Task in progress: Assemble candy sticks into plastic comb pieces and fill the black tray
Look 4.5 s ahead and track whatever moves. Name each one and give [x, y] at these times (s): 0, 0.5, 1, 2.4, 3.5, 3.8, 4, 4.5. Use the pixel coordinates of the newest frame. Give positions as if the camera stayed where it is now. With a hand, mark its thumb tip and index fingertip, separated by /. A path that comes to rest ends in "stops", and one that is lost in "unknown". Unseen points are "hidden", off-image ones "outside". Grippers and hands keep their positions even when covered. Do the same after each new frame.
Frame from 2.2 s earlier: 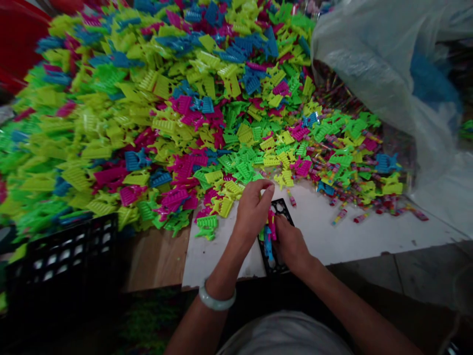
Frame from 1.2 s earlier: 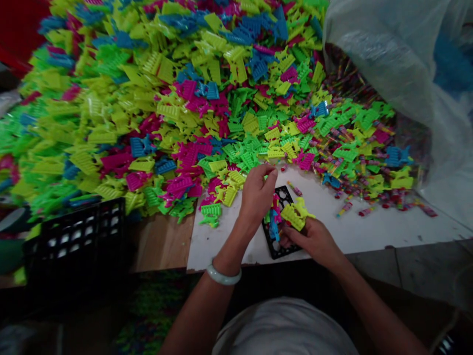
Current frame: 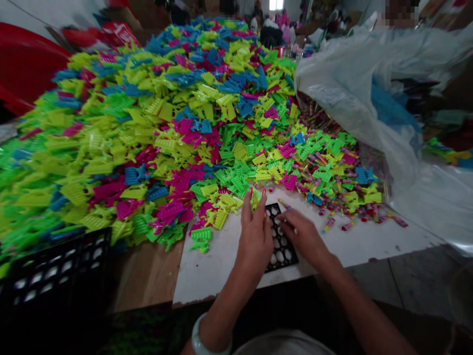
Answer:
pink plastic comb toy: [289, 181] [296, 214] [276, 249] [259, 278] stops
green plastic comb toy: hidden hidden hidden hidden [317, 182] [298, 191] [261, 248] [261, 248]
left hand: [268, 217]/[268, 197] [266, 209]/[270, 195] [266, 209]/[270, 198] [265, 213]/[254, 187] [267, 209]/[259, 188] stops
right hand: [283, 222]/[276, 218] [280, 225]/[282, 225] [264, 258]/[266, 262] [298, 235]/[304, 229] [318, 193]/[318, 182] [304, 199]/[307, 189] [302, 189]/[292, 184] [284, 202]/[282, 199]

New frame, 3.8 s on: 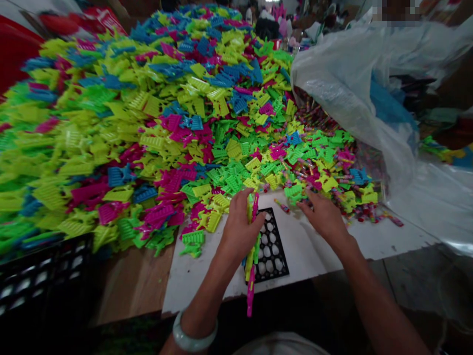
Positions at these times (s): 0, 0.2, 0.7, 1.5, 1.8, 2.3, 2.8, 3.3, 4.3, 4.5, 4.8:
green plastic comb toy: [295, 192] [256, 254] [256, 254] [256, 254] [256, 254] [256, 254] hidden hidden hidden hidden hidden
pink plastic comb toy: hidden hidden hidden hidden [308, 189] [300, 206] [273, 219] [263, 228] hidden hidden hidden
yellow plastic comb toy: hidden hidden hidden hidden hidden hidden [295, 196] [295, 196] [260, 266] [261, 261] [261, 261]
blue plastic comb toy: [308, 201] [308, 201] [308, 201] [308, 201] [308, 201] [308, 201] [308, 201] [308, 201] [308, 201] [308, 201] [295, 203]
right hand: [301, 200]/[304, 190] [299, 190]/[289, 184] [281, 203]/[278, 201] [294, 203]/[285, 196] [307, 206]/[297, 202] [300, 218]/[306, 218] [263, 233]/[263, 224] [297, 212]/[300, 211] [267, 265]/[259, 261] [291, 215]/[288, 209] [291, 216]/[286, 208]

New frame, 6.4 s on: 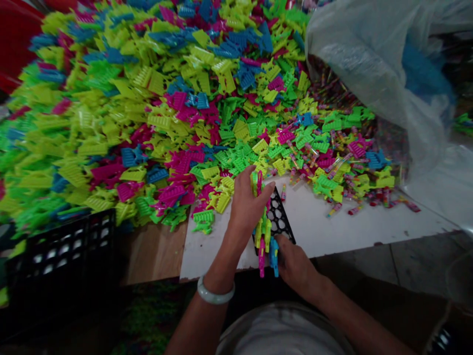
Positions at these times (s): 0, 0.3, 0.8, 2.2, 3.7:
blue plastic comb toy: [274, 254] [273, 264] stops
green plastic comb toy: [324, 185] [323, 186] [285, 192] [277, 206] [273, 226]
yellow plastic comb toy: hidden hidden [322, 179] [322, 179] [314, 188]
right hand: [275, 257]/[270, 251] [328, 191]/[316, 183] [287, 208]/[292, 207] [282, 217]/[281, 214] [327, 194]/[326, 187]

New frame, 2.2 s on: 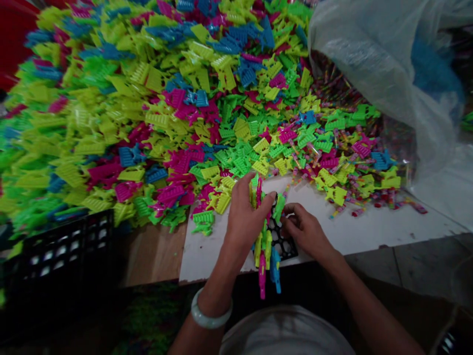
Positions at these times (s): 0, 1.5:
green plastic comb toy: [279, 207] [274, 228]
yellow plastic comb toy: [325, 180] [317, 188]
right hand: [283, 219]/[283, 215] [329, 194]/[328, 187]

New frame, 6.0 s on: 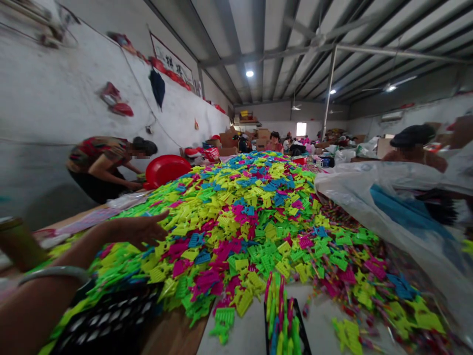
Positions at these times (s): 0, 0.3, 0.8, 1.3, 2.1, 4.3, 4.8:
yellow plastic comb toy: hidden hidden [319, 264] [310, 259] [326, 292] hidden hidden
left hand: [168, 208]/[168, 236] [180, 199]/[181, 222] [261, 248]/[259, 250] [287, 269]/[287, 274] [307, 288]/[298, 269] [294, 276]/[290, 284] unknown

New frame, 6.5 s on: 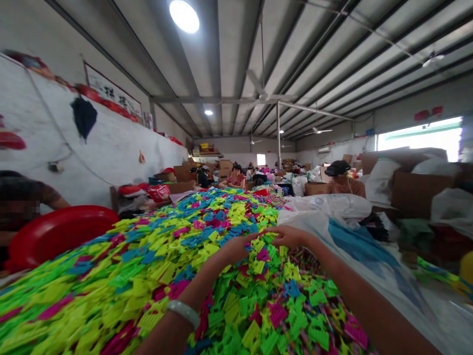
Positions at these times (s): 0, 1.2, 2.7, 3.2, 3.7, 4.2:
left hand: [243, 252]/[258, 234] [105, 196]/[112, 166] outside outside outside outside
right hand: [274, 244]/[263, 230] [394, 174]/[369, 153] outside outside outside outside/[385, 350]

